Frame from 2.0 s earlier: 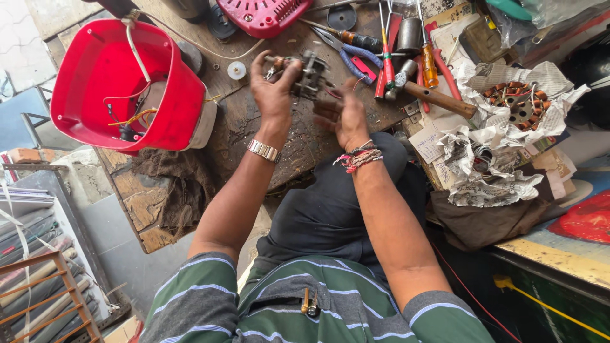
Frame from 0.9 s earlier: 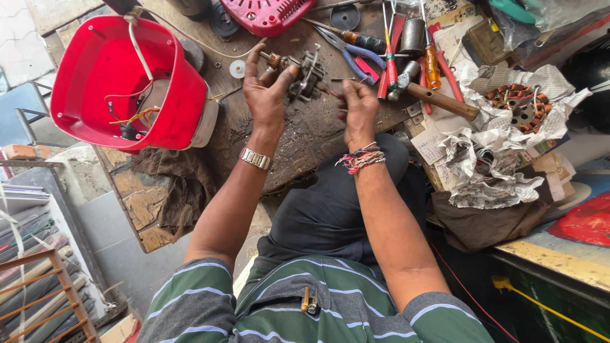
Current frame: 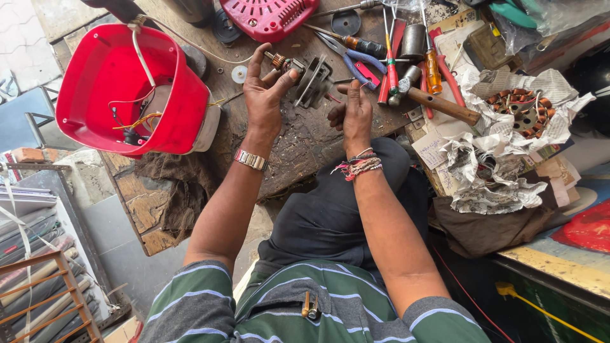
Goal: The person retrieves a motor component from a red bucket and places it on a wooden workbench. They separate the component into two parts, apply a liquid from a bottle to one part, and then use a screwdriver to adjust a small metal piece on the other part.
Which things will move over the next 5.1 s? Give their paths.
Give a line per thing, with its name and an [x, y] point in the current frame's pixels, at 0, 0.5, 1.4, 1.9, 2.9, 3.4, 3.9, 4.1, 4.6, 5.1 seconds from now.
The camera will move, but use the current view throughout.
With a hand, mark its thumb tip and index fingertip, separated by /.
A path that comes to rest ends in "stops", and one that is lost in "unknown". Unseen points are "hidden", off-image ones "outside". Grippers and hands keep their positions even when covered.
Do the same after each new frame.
motor armature with round metal end housing: [303, 77] [307, 77] [308, 79] [310, 101] [312, 106] [307, 105] stops
yellowish oil bottle with red cap: hidden hidden hidden hidden outside [368, 106] [364, 115] [351, 115] stops
left hand: [295, 76]/[268, 44] [296, 75]/[269, 42] [308, 79]/[280, 37] [311, 98]/[297, 58] [310, 108]/[297, 71] [309, 98]/[295, 60] stops
right hand: [358, 82]/[338, 89] [312, 108]/[332, 71] [332, 98]/[332, 78] [359, 78]/[366, 72] outside [368, 115]/[391, 97] [361, 122]/[384, 98] [347, 123]/[368, 97] [343, 126]/[364, 102] [344, 127]/[364, 104]

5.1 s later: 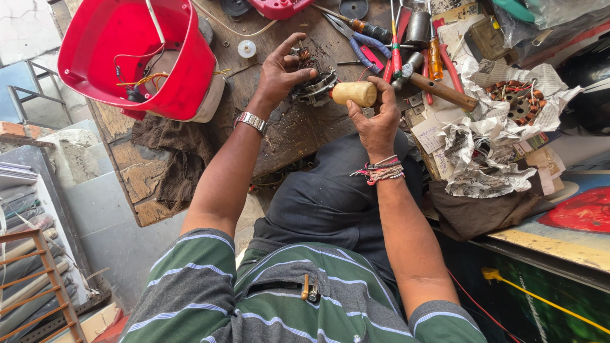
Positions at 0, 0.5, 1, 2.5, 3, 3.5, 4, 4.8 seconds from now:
motor armature with round metal end housing: [311, 80] [312, 80] [314, 81] [313, 81] [314, 80] [314, 79] [316, 69] [341, 85]
yellowish oil bottle with red cap: [354, 93] [357, 93] [356, 95] [373, 93] [374, 71] [374, 65] [374, 72] [374, 72]
left hand: [315, 75]/[303, 34] [318, 77]/[306, 35] [321, 79]/[309, 35] [319, 78]/[307, 35] [320, 78]/[308, 36] [318, 77]/[307, 35] [321, 68]/[309, 25] [344, 82]/[336, 35]
right hand: [348, 102]/[369, 79] [351, 102]/[373, 77] [350, 104]/[371, 80] [373, 96]/[398, 75] [374, 87]/[397, 84] [363, 76]/[390, 57] [337, 102]/[364, 85] [323, 105]/[365, 70]

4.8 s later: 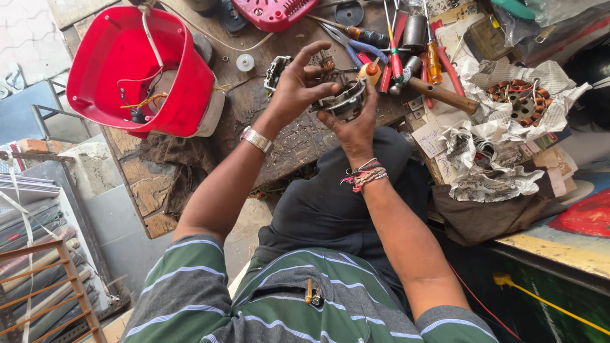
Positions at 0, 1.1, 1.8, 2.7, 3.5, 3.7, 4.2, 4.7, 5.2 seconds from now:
motor armature with round metal end housing: [336, 91] [320, 80] [326, 85] [314, 81] [316, 82] [318, 82] [323, 89] [321, 86] [325, 96]
left hand: [339, 89]/[328, 42] [316, 77]/[298, 37] [325, 87]/[309, 43] [306, 78]/[288, 45] [310, 78]/[293, 48] [308, 77]/[291, 46] [316, 86]/[301, 50] [316, 87]/[301, 50] [326, 99]/[318, 59]
right hand: [318, 113]/[361, 75] [367, 95]/[351, 90] [326, 116]/[353, 87] [351, 102]/[345, 103] [364, 99]/[334, 116] [357, 101]/[346, 106] [322, 118]/[341, 96] [320, 119]/[334, 98] [316, 123]/[355, 82]

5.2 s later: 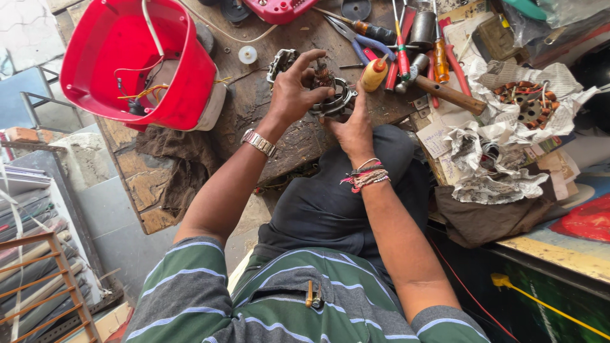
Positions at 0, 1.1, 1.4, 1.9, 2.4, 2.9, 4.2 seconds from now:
motor armature with round metal end housing: [330, 92] [329, 93] [328, 92] [328, 90] [333, 90] [339, 88] [342, 83]
small metal motor bracket: [280, 66] [280, 66] [280, 66] [280, 66] [280, 66] [280, 66] [293, 71]
left hand: [331, 95]/[324, 54] [323, 65]/[324, 56] [317, 57]/[316, 51] [291, 73]/[284, 58] [343, 95]/[325, 69] [348, 89]/[326, 62] [284, 79]/[278, 72]
right hand: [320, 120]/[360, 80] [316, 116]/[350, 86] [317, 116]/[350, 85] [318, 112]/[349, 83] [324, 111]/[354, 82] [328, 107]/[362, 80] [309, 135]/[313, 129]

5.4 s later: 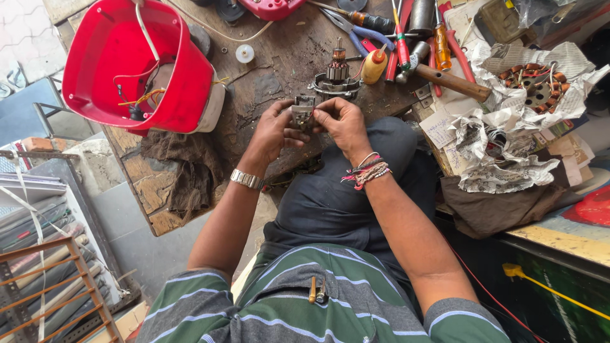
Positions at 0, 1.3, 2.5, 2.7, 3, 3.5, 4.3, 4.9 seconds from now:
left hand: [289, 109]/[294, 103] [303, 111]/[308, 115] [305, 119]/[309, 118] [307, 119]/[307, 117] [307, 117]/[303, 110] [307, 122]/[306, 121] stops

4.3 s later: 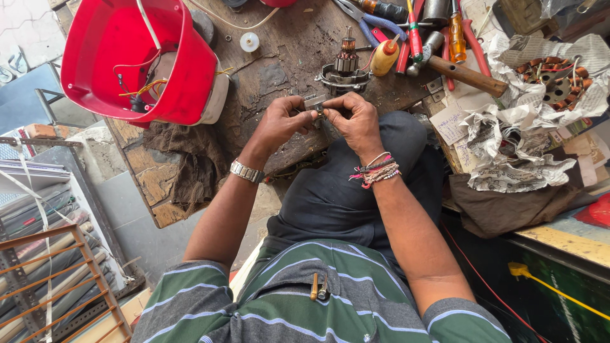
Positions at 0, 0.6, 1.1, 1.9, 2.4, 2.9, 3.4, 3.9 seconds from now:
small metal motor bracket: [315, 108] [315, 108] [313, 106] [317, 104] [317, 105] [311, 104] [307, 102] [307, 96]
left hand: [316, 114]/[311, 117] [315, 114]/[310, 117] [318, 117]/[318, 93] [316, 117]/[315, 107] [318, 118]/[317, 105] [318, 116]/[315, 106] [316, 111]/[303, 94] [313, 109]/[302, 90]
right hand: [326, 112]/[326, 105] [326, 111]/[326, 105] [327, 108]/[329, 102] [326, 111]/[327, 105] [328, 113]/[331, 106] [378, 99]/[386, 92] [412, 88]/[402, 93] [412, 51]/[424, 35]

